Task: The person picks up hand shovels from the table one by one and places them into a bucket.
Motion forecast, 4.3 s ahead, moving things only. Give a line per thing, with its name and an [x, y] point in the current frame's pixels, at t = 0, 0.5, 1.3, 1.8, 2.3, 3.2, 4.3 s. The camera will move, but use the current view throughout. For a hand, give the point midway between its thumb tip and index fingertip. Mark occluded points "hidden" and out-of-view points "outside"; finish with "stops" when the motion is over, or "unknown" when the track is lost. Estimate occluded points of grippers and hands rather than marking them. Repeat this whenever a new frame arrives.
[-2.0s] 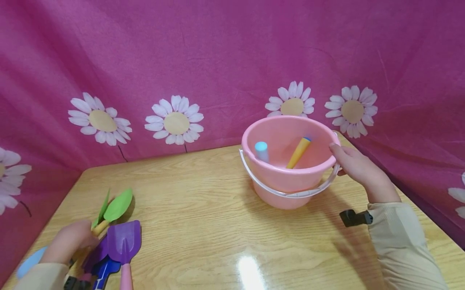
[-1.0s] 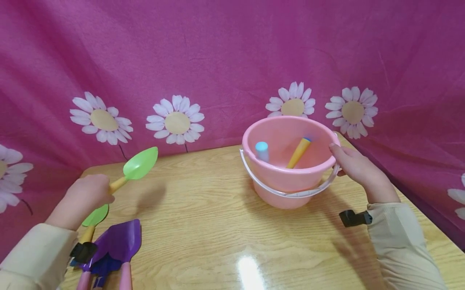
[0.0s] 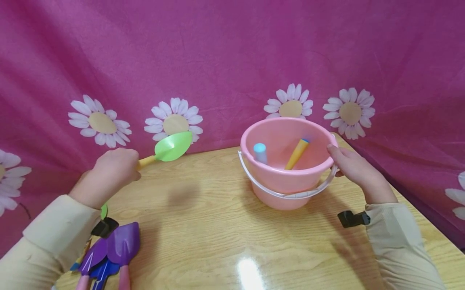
green shovel with yellow handle: [158, 155] [170, 152] [188, 140] [208, 135] [226, 134] [254, 144] hidden
left hand: [143, 172] [154, 167] [170, 151] [187, 141] [205, 136] [242, 137] [265, 151]

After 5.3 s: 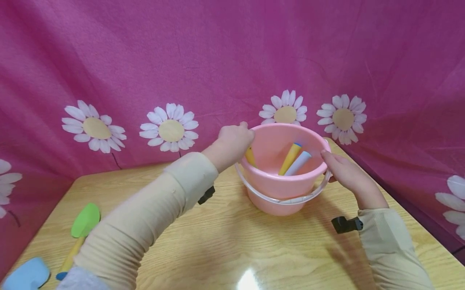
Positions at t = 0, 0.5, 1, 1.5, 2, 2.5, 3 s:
green shovel with yellow handle: [251, 158] [250, 160] [248, 154] [276, 158] stops
left hand: [246, 142] [252, 148] [251, 141] [203, 155] [165, 180] [143, 204] [131, 222]

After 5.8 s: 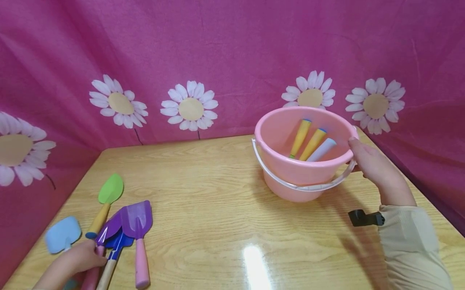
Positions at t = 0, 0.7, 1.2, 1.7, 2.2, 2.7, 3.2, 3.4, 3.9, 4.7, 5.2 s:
pointed purple shovel with pink handle: hidden hidden hidden [120, 188] [133, 172] [150, 156] [159, 148] [161, 146] [168, 140] [192, 128] [208, 125]

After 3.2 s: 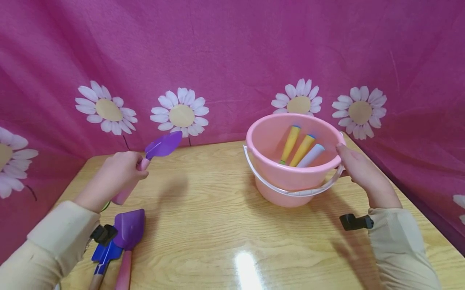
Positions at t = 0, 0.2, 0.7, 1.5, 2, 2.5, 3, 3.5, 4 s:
pointed purple shovel with pink handle: [149, 155] [151, 153] [158, 147] [183, 135] [200, 131] [222, 132] [236, 135] [251, 141] [254, 147]
left hand: [151, 171] [153, 169] [158, 161] [177, 147] [194, 145] [213, 144] [225, 140] [242, 139] [257, 144]

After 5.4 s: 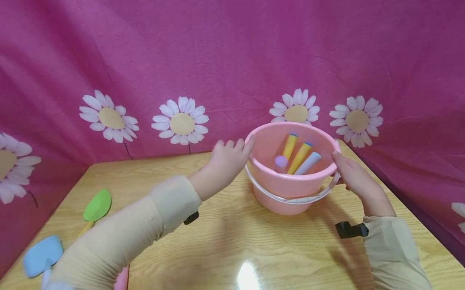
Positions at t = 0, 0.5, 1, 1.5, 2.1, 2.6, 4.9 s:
left hand: [249, 148] [210, 179] [187, 185] [174, 194] [160, 203] [143, 209] unknown

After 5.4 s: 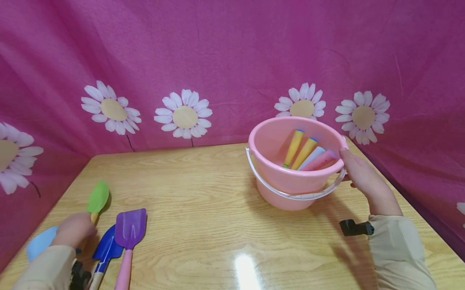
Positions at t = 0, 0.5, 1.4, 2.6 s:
green shovel with yellow handle: hidden [116, 187] [154, 151] [195, 131]

